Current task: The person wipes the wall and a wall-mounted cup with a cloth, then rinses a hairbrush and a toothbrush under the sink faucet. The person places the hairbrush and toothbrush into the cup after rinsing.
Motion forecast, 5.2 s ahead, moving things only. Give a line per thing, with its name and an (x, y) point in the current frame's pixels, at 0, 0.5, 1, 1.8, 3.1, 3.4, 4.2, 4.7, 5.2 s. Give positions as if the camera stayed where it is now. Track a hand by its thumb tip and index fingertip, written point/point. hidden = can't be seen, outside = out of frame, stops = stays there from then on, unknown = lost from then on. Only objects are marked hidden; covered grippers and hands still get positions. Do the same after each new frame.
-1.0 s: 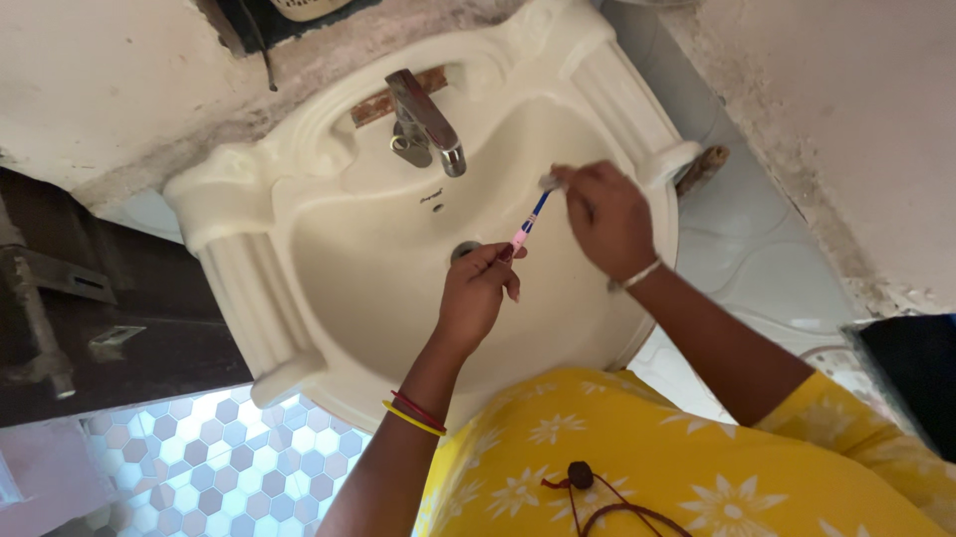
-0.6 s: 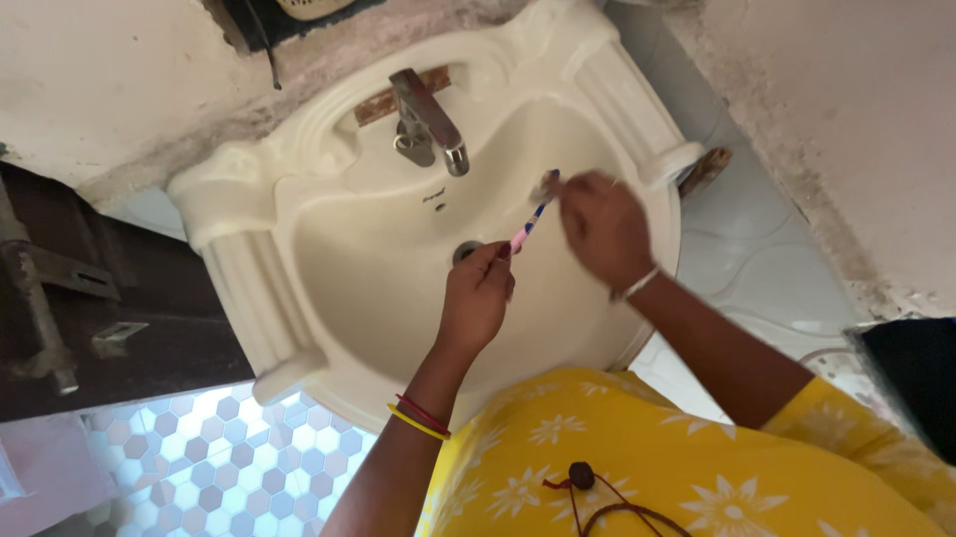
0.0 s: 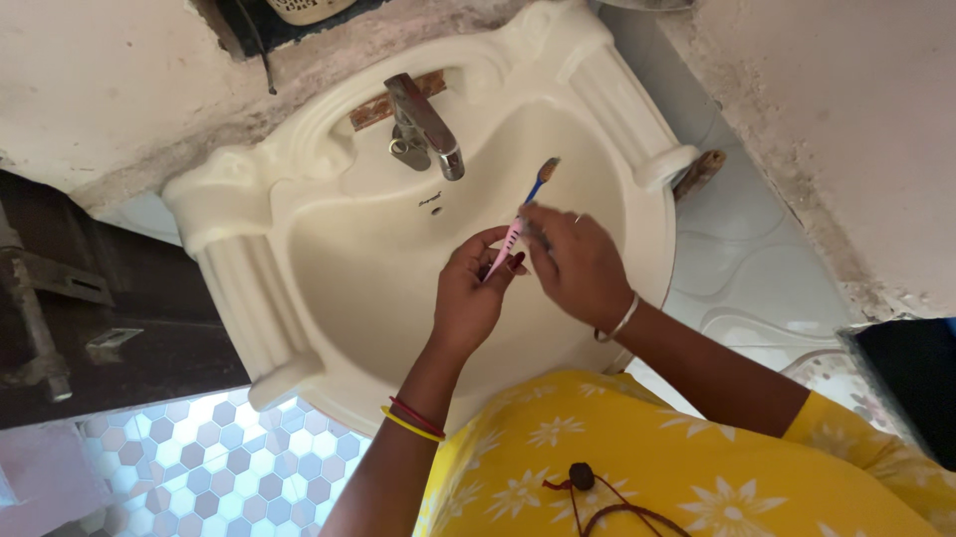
pink and blue toothbrush: (520, 219) (523, 226) (527, 228) (528, 218) (469, 208) (460, 201) (445, 197) (490, 198) (478, 192)
grey cloth: (536, 233) (531, 205) (520, 212) (555, 259) (573, 295) (565, 208) (523, 210) (553, 214) (530, 228)
left hand: (513, 264)/(513, 237) (508, 266)/(514, 236) (505, 263)/(509, 243) (517, 257)/(515, 240) (464, 204)/(470, 190) (463, 198)/(464, 188) (444, 194)/(448, 186) (485, 196)/(484, 183) (475, 184)/(478, 178)
right hand: (537, 235)/(531, 205) (542, 228)/(518, 206) (541, 236)/(514, 206) (562, 201)/(544, 190) (530, 263)/(527, 262) (543, 207)/(546, 180) (516, 214)/(513, 213) (524, 215)/(528, 206) (540, 239)/(529, 233)

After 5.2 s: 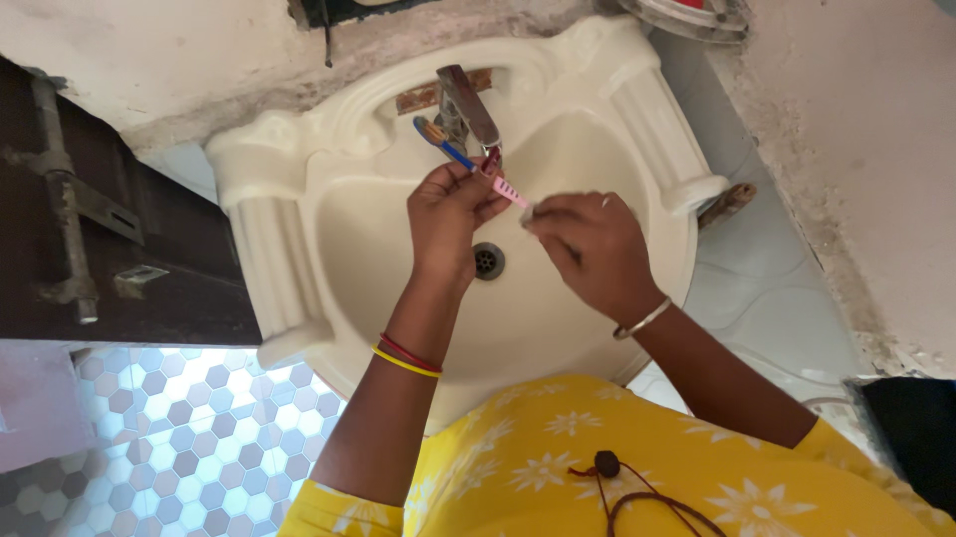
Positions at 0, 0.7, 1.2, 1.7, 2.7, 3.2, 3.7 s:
pink and blue toothbrush: (488, 178) (510, 196) (504, 206) (500, 199) (503, 201) (490, 185) (476, 182)
grey cloth: (535, 219) (566, 214) (556, 215) (552, 208) (548, 214) (541, 205) (533, 201)
left hand: (487, 169)/(491, 163) (510, 187)/(513, 177) (495, 191)/(502, 177) (493, 189)/(501, 174) (491, 189)/(506, 178) (485, 175)/(499, 165) (471, 167)/(472, 161)
right hand: (543, 232)/(533, 224) (534, 222)/(531, 208) (525, 220)/(516, 208) (518, 220)/(509, 205) (521, 223)/(512, 208) (506, 210)/(497, 194) (500, 202)/(494, 187)

